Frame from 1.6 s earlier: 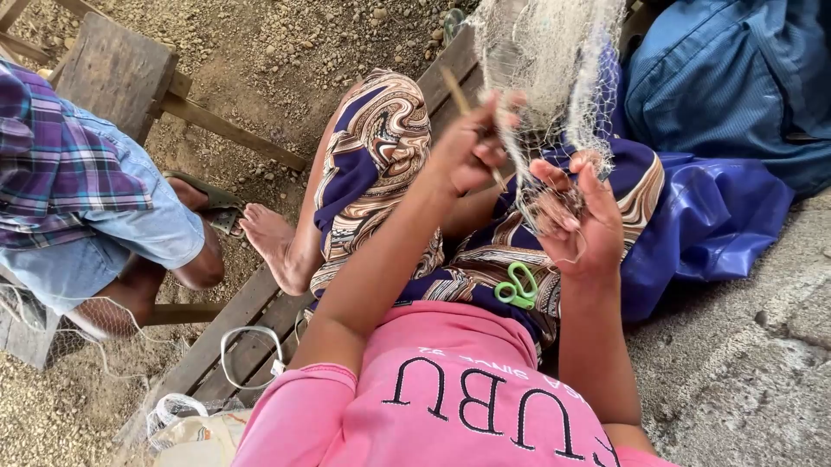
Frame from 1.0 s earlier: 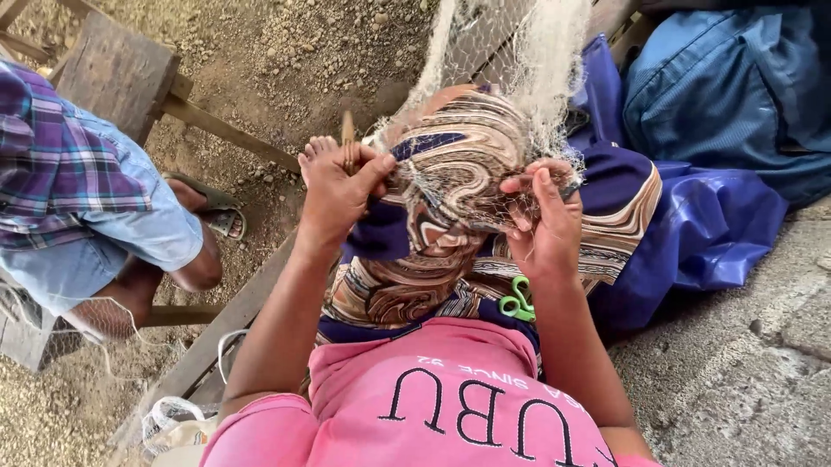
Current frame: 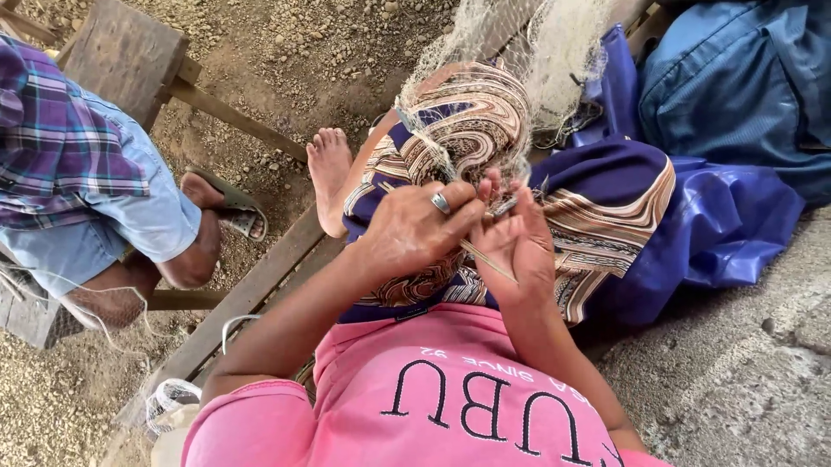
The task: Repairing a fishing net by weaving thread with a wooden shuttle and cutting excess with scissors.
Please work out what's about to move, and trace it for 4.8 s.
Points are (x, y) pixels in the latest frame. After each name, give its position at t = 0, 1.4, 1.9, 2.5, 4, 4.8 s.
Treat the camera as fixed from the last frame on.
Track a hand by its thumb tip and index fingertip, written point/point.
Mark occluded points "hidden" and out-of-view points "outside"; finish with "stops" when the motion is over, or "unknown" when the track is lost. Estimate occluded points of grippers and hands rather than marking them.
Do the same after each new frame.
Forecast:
white fishing net: (539, 106) (546, 120) (559, 119) (558, 112) (547, 117) (546, 113)
wooden netting shuttle: (470, 249) (434, 194) (434, 193) (499, 185) (548, 310) (576, 353)
left hand: (464, 212)/(485, 205) (455, 204)/(466, 173) (450, 186)/(462, 173) (479, 204)/(508, 183) (573, 341)/(579, 345) (581, 374)/(610, 383)
right hand: (526, 191)/(510, 177) (538, 203)/(529, 204) (536, 205)/(530, 204) (544, 201)/(533, 196) (521, 182)/(537, 181) (514, 183)/(530, 171)

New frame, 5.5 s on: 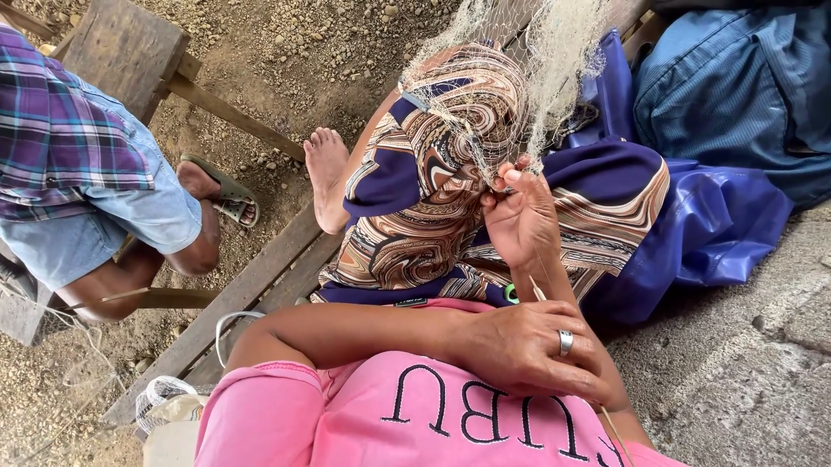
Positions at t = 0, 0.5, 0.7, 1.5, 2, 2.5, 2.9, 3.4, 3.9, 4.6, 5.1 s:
white fishing net: (543, 109) (548, 107) (549, 108) (557, 107) (560, 103) (568, 70) (541, 104) (537, 105) (533, 106) (536, 104) (550, 110)
wooden netting shuttle: (576, 357) (487, 237) (450, 188) (465, 186) (483, 181) (593, 117) (401, 128) (461, 228) (417, 246) (462, 254) (377, 182)
left hand: (580, 382)/(608, 393) (507, 235)/(538, 213) (455, 195)/(481, 175) (441, 199)/(477, 179) (516, 185)/(520, 169) (558, 129)/(570, 130) (461, 179)/(480, 168) (504, 275)/(504, 276) (413, 259)/(425, 222) (452, 277)/(478, 257) (447, 192)/(456, 188)
right hand: (509, 176)/(525, 169) (510, 176)/(526, 169) (510, 181)/(523, 161) (501, 183)/(528, 161) (498, 189)/(542, 148) (499, 187)/(522, 149) (491, 191)/(497, 138) (483, 200)/(485, 144) (472, 206)/(480, 148) (469, 207)/(484, 151) (480, 197)/(523, 152)

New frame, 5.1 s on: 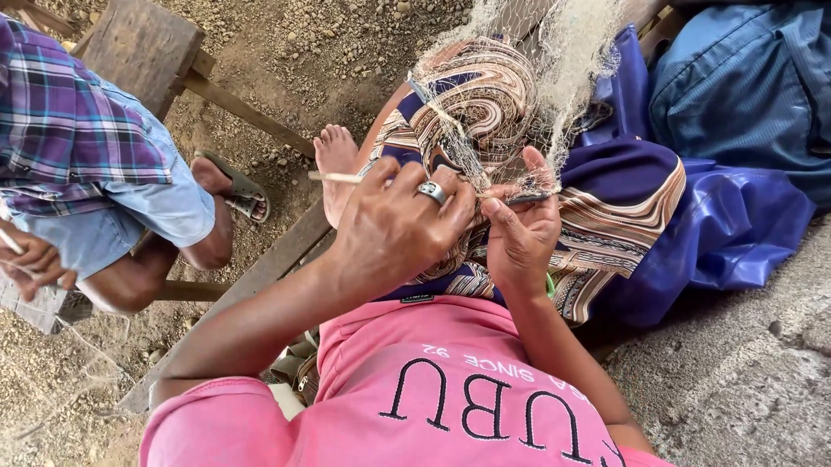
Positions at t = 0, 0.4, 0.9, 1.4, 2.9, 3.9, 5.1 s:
wooden netting shuttle: (383, 183) (403, 153) (456, 177) (420, 189) hidden (463, 250) (455, 265)
left hand: (453, 194)/(463, 190) (463, 179)/(471, 182) (514, 206)/(532, 202) (486, 219)/(521, 223) (411, 287)/(437, 273) (451, 273)/(475, 252) (452, 278)/(476, 261)
right hand: (488, 198)/(532, 152) (484, 201)/(541, 150) (494, 209)/(539, 148) (500, 192)/(524, 138) (484, 208)/(497, 147) (480, 205)/(503, 151) (489, 208)/(516, 153)

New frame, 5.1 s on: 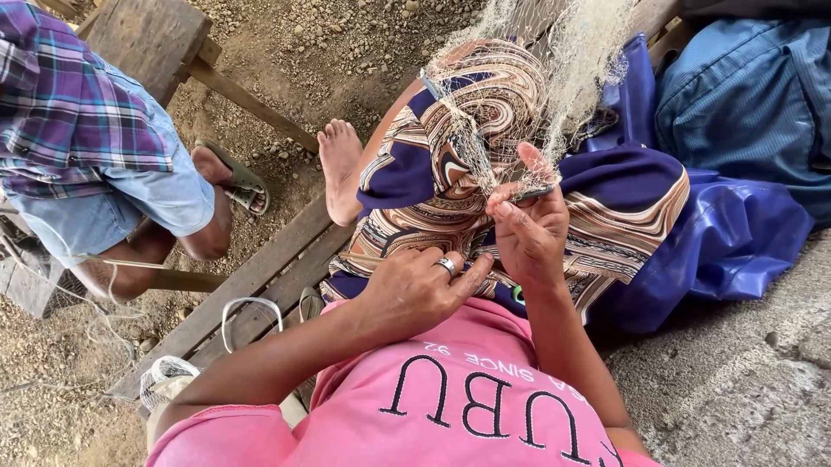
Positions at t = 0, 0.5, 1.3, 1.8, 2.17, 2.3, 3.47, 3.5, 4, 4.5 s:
wooden netting shuttle: (465, 262) (450, 222) (419, 135) (426, 123) (454, 162) (488, 194) (400, 256) (407, 250) hidden hidden
left hand: (461, 276)/(486, 259) (468, 286)/(499, 264) (507, 185)/(475, 171) (471, 183)/(470, 174) (491, 201)/(501, 193) (492, 208)/(512, 198) (380, 260)/(419, 253) (393, 257)/(425, 248) (434, 261)/(441, 236) (445, 282)/(454, 259)
right hand: (500, 207)/(528, 154) (477, 222)/(534, 152) (488, 212)/(522, 152) (496, 206)/(519, 153) (495, 211)/(521, 150) (499, 211)/(523, 150) (490, 206)/(514, 156) stops

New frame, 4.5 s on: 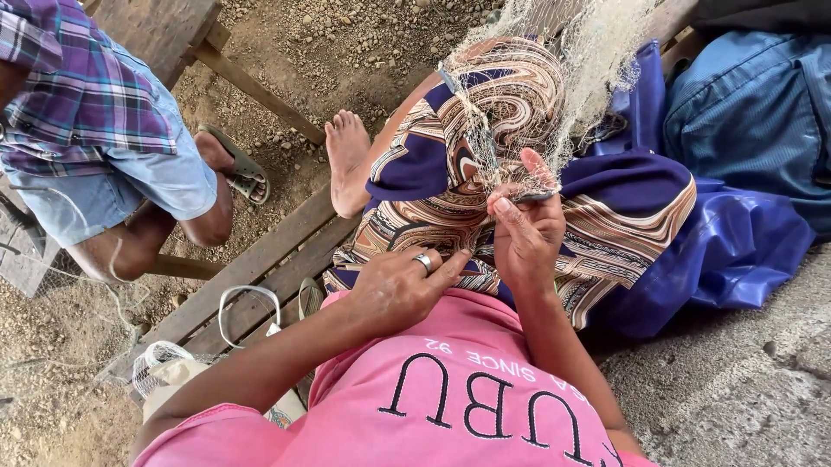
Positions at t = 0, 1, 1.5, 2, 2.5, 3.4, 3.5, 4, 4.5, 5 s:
white fishing net: (573, 110) (575, 110) (578, 113) (581, 113) (581, 111) (579, 108) (580, 107) (509, 20) (541, 64) (574, 109)
wooden netting shuttle: hidden hidden (427, 168) (421, 157) (450, 156) (616, 230) (643, 242) outside (722, 57) (690, 415)
left hand: (454, 277)/(465, 255) (467, 261)/(489, 237) (459, 180)/(480, 176) (477, 173)/(487, 172) (480, 175)/(495, 173) (575, 238)/(598, 230) (599, 231)/(639, 219) (757, 90)/(795, 71) (640, 94)/(670, 80) (666, 403)/(695, 408)
right hand: (499, 203)/(529, 159) (499, 203)/(532, 176) (516, 201)/(541, 151) (517, 202)/(544, 153) (525, 212)/(542, 172) (519, 210)/(534, 162) (517, 209)/(534, 170) (514, 211)/(537, 204) (520, 197)/(529, 189) (525, 187)/(519, 175)

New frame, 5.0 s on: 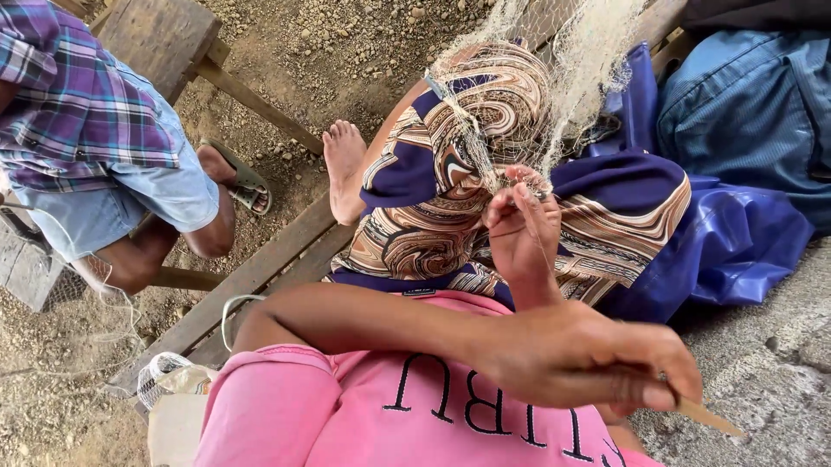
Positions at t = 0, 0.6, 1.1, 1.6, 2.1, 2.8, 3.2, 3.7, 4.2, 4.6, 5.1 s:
white fishing net: (564, 110) (566, 110) (573, 111) (576, 111) (576, 113) (587, 112) (587, 112) (587, 112) (584, 109) (572, 112) (577, 112)
wooden netting shuttle: (682, 406) (710, 439) (706, 441) (704, 447) (689, 327) (479, 83) (495, 98) (502, 113) (542, 204) (579, 335) (639, 351)
left hand: (658, 394)/(687, 400) (688, 436)/(713, 437) (686, 441)/(713, 446) (686, 449)/(710, 454) (650, 342)/(680, 315) (534, 117)/(556, 130) (522, 145)/(518, 156) (526, 168)/(520, 183) (546, 269)/(561, 282) (623, 409)/(646, 416) (667, 397)/(709, 419)
right hand: (518, 188)/(512, 176) (505, 202)/(516, 193) (508, 203)/(515, 198) (508, 198)/(515, 194) (553, 200)/(559, 193) (553, 197)/(552, 198) (552, 200)/(546, 202) (545, 205)/(541, 203) (557, 196)/(549, 193) (542, 192)/(535, 184) (530, 206)/(538, 199)

